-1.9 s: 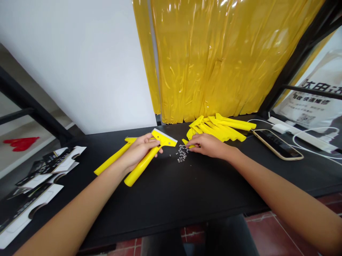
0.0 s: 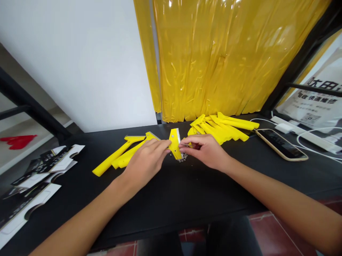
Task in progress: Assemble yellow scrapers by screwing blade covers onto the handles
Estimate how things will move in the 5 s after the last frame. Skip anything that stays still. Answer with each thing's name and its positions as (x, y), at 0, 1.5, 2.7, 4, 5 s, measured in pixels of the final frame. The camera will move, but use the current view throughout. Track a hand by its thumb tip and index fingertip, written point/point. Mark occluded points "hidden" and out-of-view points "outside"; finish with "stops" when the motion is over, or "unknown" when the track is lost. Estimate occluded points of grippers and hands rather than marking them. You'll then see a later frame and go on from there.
yellow scraper with blade and cover: (174, 146) (175, 149) (175, 146) (160, 171) (161, 174)
small screwdriver: (188, 145) (183, 147) (192, 134) (180, 151) (184, 146)
left hand: (169, 152)/(173, 145) (170, 155)/(175, 153) (168, 153)/(174, 149) (176, 151)/(179, 147) (179, 154)/(183, 152)
right hand: (181, 150)/(180, 148) (178, 155)/(175, 155) (186, 137)/(185, 132) (182, 149)/(178, 149) (178, 149)/(180, 152)

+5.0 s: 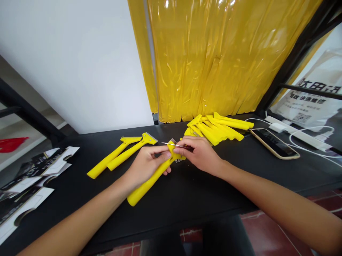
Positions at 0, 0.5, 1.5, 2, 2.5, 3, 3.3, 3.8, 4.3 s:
yellow scraper with blade and cover: (156, 175) (157, 175) (149, 163) (149, 163) (149, 164) (150, 164) (149, 165) stops
small screwdriver: (179, 146) (179, 142) (184, 141) (183, 141) (182, 141) (179, 140) (182, 140) (179, 138) (178, 139)
left hand: (175, 154)/(179, 153) (177, 158)/(179, 157) (163, 143)/(162, 139) (163, 144)/(162, 140) (163, 143)/(163, 140) (165, 144)/(162, 141) (163, 143)/(160, 140) (161, 142)/(159, 139) (159, 141)/(157, 139)
right hand: (174, 150)/(176, 153) (172, 150)/(180, 148) (182, 143)/(178, 142) (182, 144)/(177, 142) (182, 144)/(175, 141) (184, 144)/(176, 140) (182, 142)/(181, 137) (182, 139)/(180, 139) (181, 143)/(180, 139)

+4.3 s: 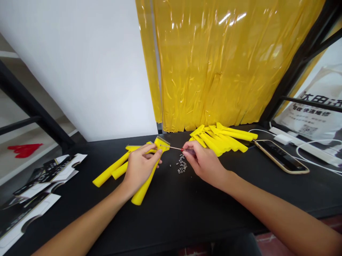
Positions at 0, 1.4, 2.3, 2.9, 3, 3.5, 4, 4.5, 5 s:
yellow scraper with blade and cover: (151, 174) (153, 165) (153, 159) (152, 160) (153, 160) (154, 157) (154, 155) (143, 151) (151, 149)
small screwdriver: (182, 149) (182, 148) (181, 148) (181, 148) (182, 148) (180, 150) (180, 150) (195, 127) (209, 134)
left hand: (163, 151)/(161, 149) (164, 154)/(163, 146) (161, 152)/(162, 142) (163, 152)/(162, 143) (164, 152)/(162, 144) (161, 153)/(161, 149) (160, 154)/(162, 150) (151, 144)/(150, 138) (152, 152)/(152, 140)
right hand: (185, 153)/(184, 150) (186, 150)/(188, 153) (186, 148)/(186, 154) (185, 149)/(186, 153) (186, 147)/(186, 154) (185, 148)/(187, 158) (184, 154)/(188, 163) (200, 133)/(199, 137) (208, 136)/(210, 135)

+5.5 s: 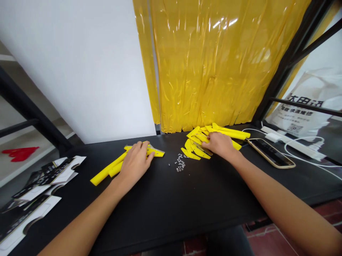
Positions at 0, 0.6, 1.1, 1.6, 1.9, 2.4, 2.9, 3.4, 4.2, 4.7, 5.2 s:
yellow scraper with blade and cover: (149, 152) (138, 168) stops
small screwdriver: hidden hidden (201, 137) (203, 139) (195, 143) (186, 148) (183, 153) (183, 151) (200, 146) (197, 140) (190, 141)
yellow scraper handle: (208, 140) (179, 141) (154, 169) (163, 188) (160, 187) (161, 187) (159, 190) (155, 194) (156, 197) (156, 196) (155, 194)
silver metal blade: hidden hidden (203, 147) (204, 146) (185, 153) (181, 161) (181, 164) (180, 168) (181, 170) (180, 169) (179, 168)
yellow blade cover: hidden hidden hidden hidden hidden hidden hidden (201, 152) (204, 156) (198, 147) (181, 150)
left hand: (152, 151)/(150, 146) (171, 153)/(173, 148) (162, 145)/(164, 156) (178, 164)/(174, 171) (179, 166)/(176, 171) (181, 167)/(180, 169) (181, 167)/(179, 173) (182, 169)/(177, 180) (182, 171)/(178, 183) (182, 170)/(178, 182) (180, 168)/(178, 177)
right hand: (205, 142)/(210, 142) (186, 142)/(183, 153) (195, 139)/(203, 148) (204, 144)/(208, 148) (186, 154)/(187, 156) (180, 164)/(183, 163) (182, 167)/(184, 167) (182, 159)/(183, 164) (199, 152)/(204, 152) (193, 148)/(198, 150) (187, 145)/(178, 148)

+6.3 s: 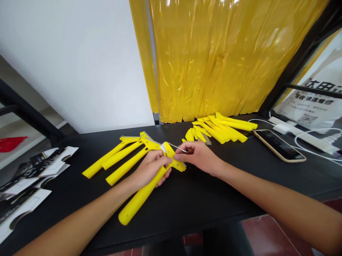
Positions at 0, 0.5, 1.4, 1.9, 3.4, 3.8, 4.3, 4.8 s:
small screwdriver: (181, 149) (182, 150) (179, 150) (180, 150) (179, 152) (187, 140) (190, 143) (186, 145)
silver metal blade: (165, 149) (166, 145) (166, 148) (180, 165) (179, 163) (176, 155) (174, 154) (174, 153)
left hand: (173, 158)/(169, 166) (170, 150)/(169, 170) (173, 160)/(172, 165) (170, 167)/(172, 167) (179, 170)/(168, 176) (177, 163)/(168, 172) (176, 161)/(167, 170) (172, 162)/(165, 169)
right hand: (173, 159)/(177, 157) (174, 157)/(176, 155) (174, 160)/(172, 151) (173, 160)/(170, 150) (172, 164)/(181, 164) (183, 148)/(184, 150) (189, 150)/(189, 147) (187, 151)/(186, 151)

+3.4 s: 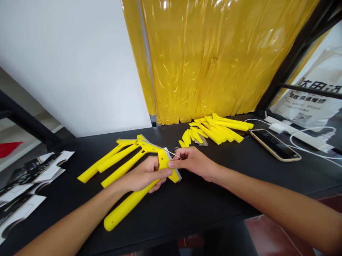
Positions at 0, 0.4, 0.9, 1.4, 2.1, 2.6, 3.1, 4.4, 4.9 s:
small screwdriver: (174, 154) (183, 142) (186, 144) (182, 147) (183, 151) (183, 152) (178, 146) (180, 152) (178, 153)
yellow scraper handle: (140, 193) (142, 191) (143, 191) (144, 189) (142, 186) (142, 186) (141, 191) (141, 187) (142, 186)
silver metal blade: (174, 165) (172, 158) (170, 156) (169, 155) (166, 152) (167, 152) (172, 158) (169, 154) (164, 148)
yellow blade cover: (168, 164) (167, 160) (165, 159) (165, 157) (163, 155) (162, 153) (166, 160) (165, 157) (163, 154)
left hand: (175, 173)/(164, 179) (173, 165)/(164, 174) (171, 163)/(163, 173) (168, 164)/(161, 172) (166, 160)/(158, 169) (166, 159)/(159, 167) (169, 167)/(165, 172) (167, 157)/(160, 167) (164, 156)/(161, 164)
right hand: (168, 167)/(177, 166) (179, 150)/(180, 152) (186, 151)/(186, 149) (184, 153)/(182, 152) (183, 160)/(183, 159) (182, 159)/(180, 157) (170, 161)/(171, 161) (182, 159)/(182, 161) (172, 158)/(170, 158)

